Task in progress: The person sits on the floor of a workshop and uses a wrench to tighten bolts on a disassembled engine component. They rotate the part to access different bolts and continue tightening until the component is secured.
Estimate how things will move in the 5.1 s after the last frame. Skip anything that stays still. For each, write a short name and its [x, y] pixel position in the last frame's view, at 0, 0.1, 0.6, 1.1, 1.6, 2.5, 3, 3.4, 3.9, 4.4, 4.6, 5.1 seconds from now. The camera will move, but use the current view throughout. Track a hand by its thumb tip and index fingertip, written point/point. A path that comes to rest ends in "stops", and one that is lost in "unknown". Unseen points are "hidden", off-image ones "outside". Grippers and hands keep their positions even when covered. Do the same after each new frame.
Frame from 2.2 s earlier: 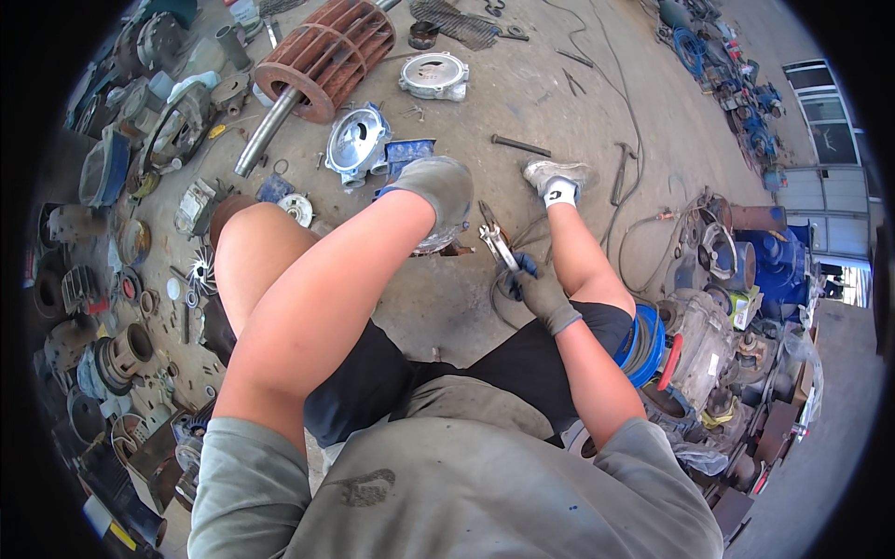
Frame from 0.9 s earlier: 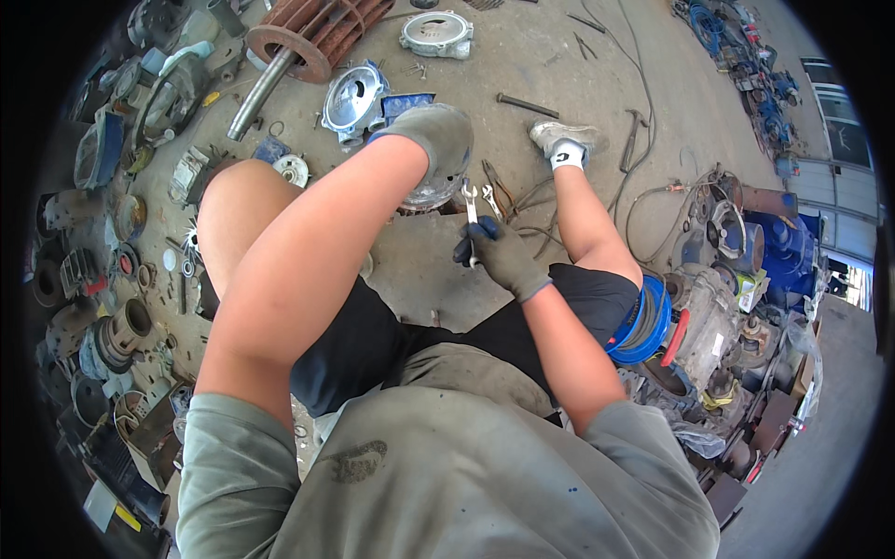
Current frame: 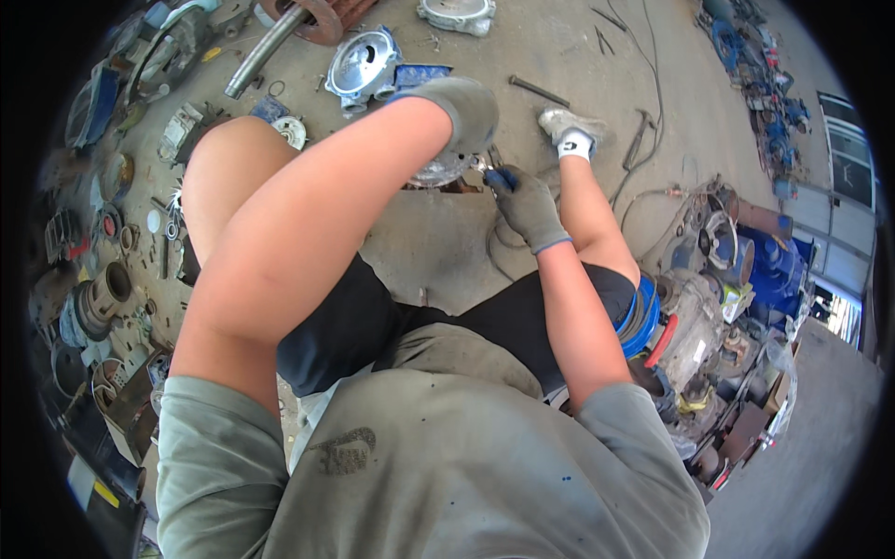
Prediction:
silver open-end wrench: [498, 172] [495, 176] [497, 175] [501, 170] [495, 167] [493, 154] [489, 163] [471, 193] [472, 213] [469, 147] [460, 118] hidden
blue motor with round flange and shaft: [439, 159] [437, 162] [437, 159] [438, 162] [439, 158] [440, 160] [437, 163] [436, 160] [428, 141] [421, 133] [417, 134] [411, 140]
left hand: [464, 138]/[454, 130] [458, 139]/[450, 131] [465, 135]/[447, 125] [456, 136]/[447, 129] [464, 139]/[446, 129] [462, 141]/[454, 134] [455, 142]/[451, 132] [455, 133]/[449, 125] [483, 76]/[452, 62] [413, 98]/[410, 82] [410, 100]/[406, 86] [368, 104]/[348, 97]
right hand: [489, 175]/[495, 175] [491, 175]/[497, 173] [488, 173]/[492, 180] [494, 168]/[498, 166] [488, 164]/[496, 167] [484, 159]/[485, 152] [479, 159]/[487, 162] [472, 169]/[468, 169] [475, 191]/[466, 189] [458, 134]/[481, 129] [453, 117]/[475, 106] [457, 104]/[472, 87]

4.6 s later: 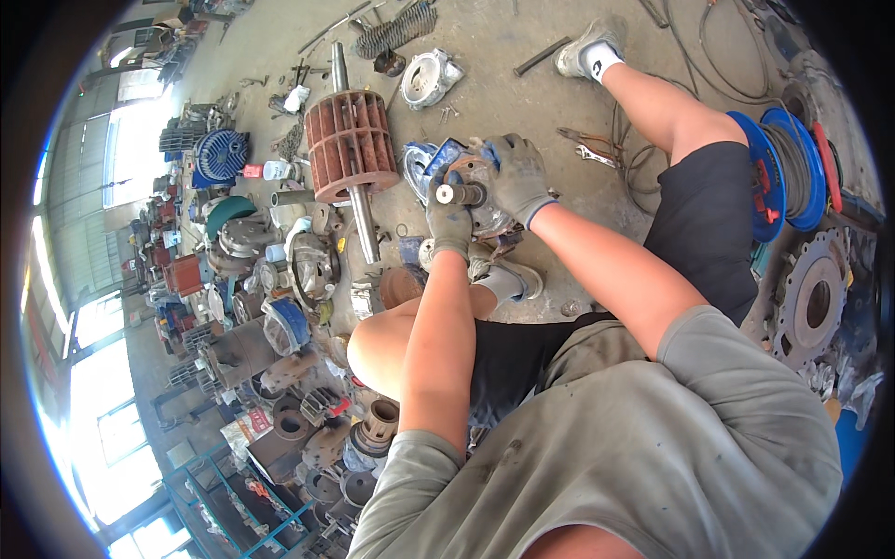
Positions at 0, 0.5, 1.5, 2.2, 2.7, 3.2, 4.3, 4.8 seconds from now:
silver open-end wrench: [492, 158] hidden hidden [558, 191] [552, 225] [560, 181] [566, 171] [561, 211]
left hand: [457, 179]/[449, 172] [444, 202]/[433, 206] [485, 235]/[456, 171] [505, 230]/[453, 186] [511, 223]/[451, 200] [510, 226]/[451, 189] stops
right hand: [487, 162]/[491, 141] [479, 154]/[474, 133] [527, 226]/[539, 222] [538, 196]/[555, 200] [536, 193]/[534, 210] [534, 189]/[551, 188] [548, 180]/[565, 188] [555, 205]/[550, 219]

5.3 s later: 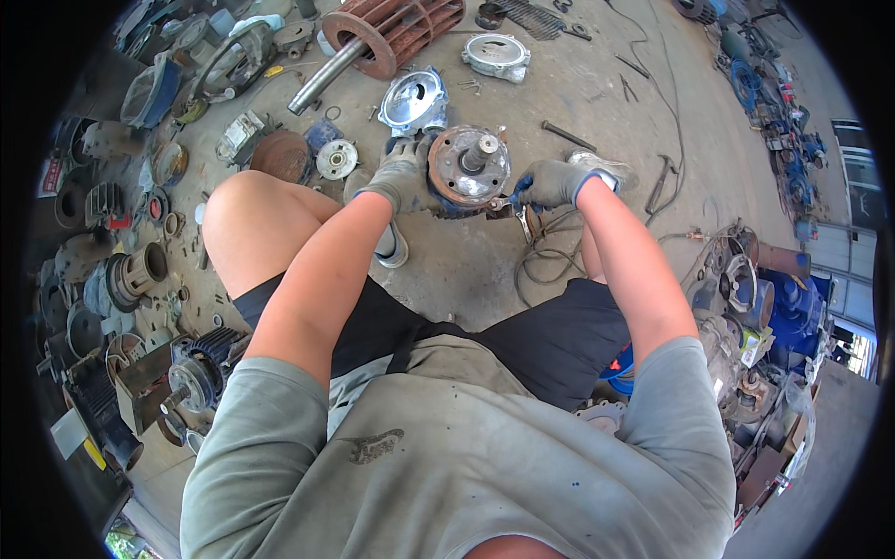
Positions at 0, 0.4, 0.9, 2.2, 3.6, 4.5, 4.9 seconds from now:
silver open-end wrench: [520, 197] [517, 187] [525, 213] [476, 237] [512, 215] [460, 224] [515, 224]
blue motor with round flange and shaft: [468, 168] [467, 169] [467, 170] [465, 169] [472, 172] [447, 169] [454, 171]
left hand: [439, 202]/[432, 134] [441, 207]/[429, 135] [446, 207]/[434, 139] [440, 206]/[432, 137] [478, 143]/[482, 128] [397, 149]/[396, 147] [397, 144]/[394, 145]
right hand: [516, 201]/[522, 204] [514, 193]/[530, 189] [513, 214]/[520, 229] [478, 232]/[463, 239] [509, 214]/[512, 227] [466, 220]/[448, 222] [510, 223]/[510, 240]

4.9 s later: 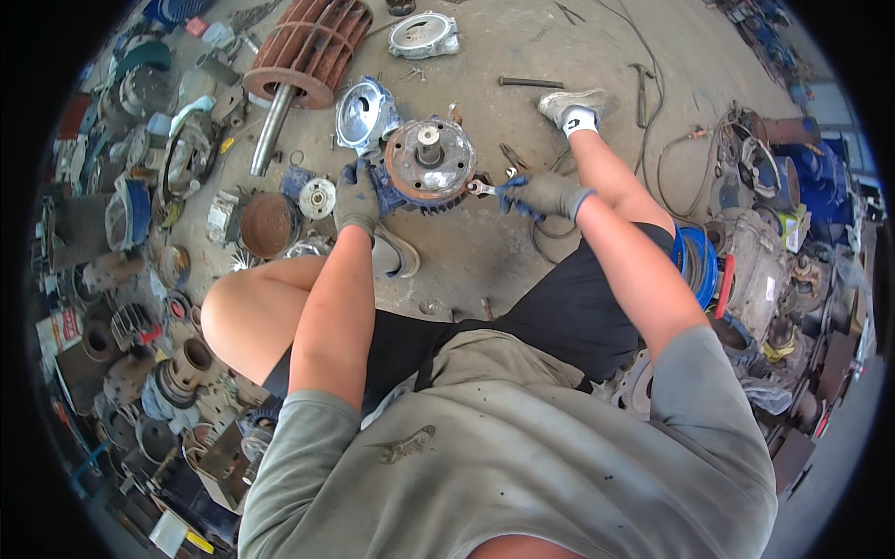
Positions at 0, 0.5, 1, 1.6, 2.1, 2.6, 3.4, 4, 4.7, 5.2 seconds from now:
silver open-end wrench: [503, 193] [500, 207] [471, 202] [499, 209] [493, 168] [479, 216] [497, 157] [454, 227] [494, 158] [471, 224]
left hand: [362, 163]/[362, 163] [358, 165]/[366, 163] [360, 187]/[365, 186] [447, 213]/[447, 213] [409, 196]/[381, 124] [430, 202]/[401, 132] [431, 203]/[405, 127] [429, 200]/[402, 127] [435, 205]/[402, 129] [430, 200]/[402, 128]
right hand: [498, 193]/[506, 211] [494, 200]/[490, 214] [466, 200]/[454, 213] [497, 209]/[497, 214] [491, 170]/[494, 162] [475, 209]/[481, 213] [493, 165]/[506, 151] [451, 225]/[439, 230] [492, 162]/[501, 149] [461, 222]/[454, 229]

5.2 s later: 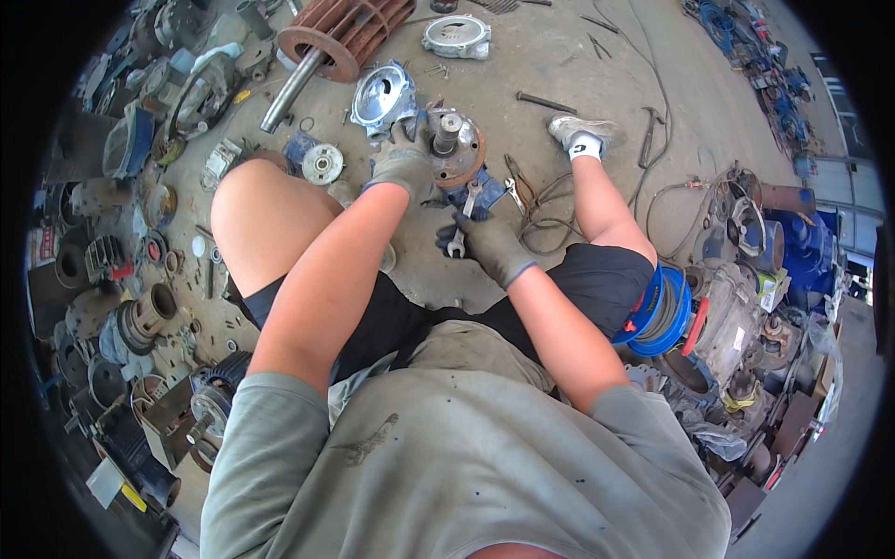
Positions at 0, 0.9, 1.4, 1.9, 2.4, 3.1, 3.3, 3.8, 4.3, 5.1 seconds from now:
silver open-end wrench: [464, 221] [486, 193] [479, 190] [481, 189] [483, 189] [498, 175] [502, 173] [464, 209] [506, 181] [457, 213]
right hand: [456, 217]/[447, 223] [466, 192]/[480, 185] [465, 194]/[478, 186] [467, 194]/[480, 185] [468, 193]/[479, 184] [492, 179]/[499, 173] [495, 179]/[505, 177] [464, 207]/[453, 211] [502, 183]/[509, 194] [456, 215]/[445, 217]

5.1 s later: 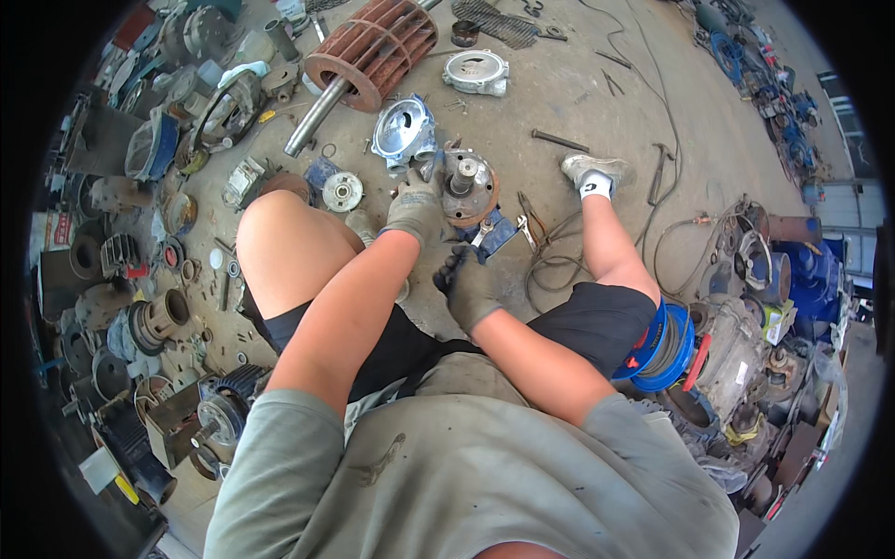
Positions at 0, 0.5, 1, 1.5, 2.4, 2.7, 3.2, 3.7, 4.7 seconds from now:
silver open-end wrench: [470, 249] [516, 222] [485, 254] [512, 232] [485, 255] [530, 210] [467, 263] [549, 185] [550, 264]
blue motor with round flange and shaft: [464, 191] [464, 190] [465, 192] [465, 191] [462, 191] [461, 186] [479, 206] [473, 202] [492, 208]
left hand: [435, 219]/[438, 161] [443, 231]/[439, 155] [438, 229]/[435, 156] [437, 225]/[437, 161] [441, 229]/[431, 153] [466, 226]/[417, 170] [499, 154]/[470, 136] [483, 151]/[483, 156] [349, 228]/[351, 216]
right hand: [469, 250]/[459, 252] [517, 222]/[523, 236] [486, 251]/[473, 262] [515, 234]/[523, 250] [481, 258]/[470, 260] [524, 223]/[514, 226] [471, 275]/[466, 284] [538, 187]/[539, 190] [546, 269]/[537, 268]

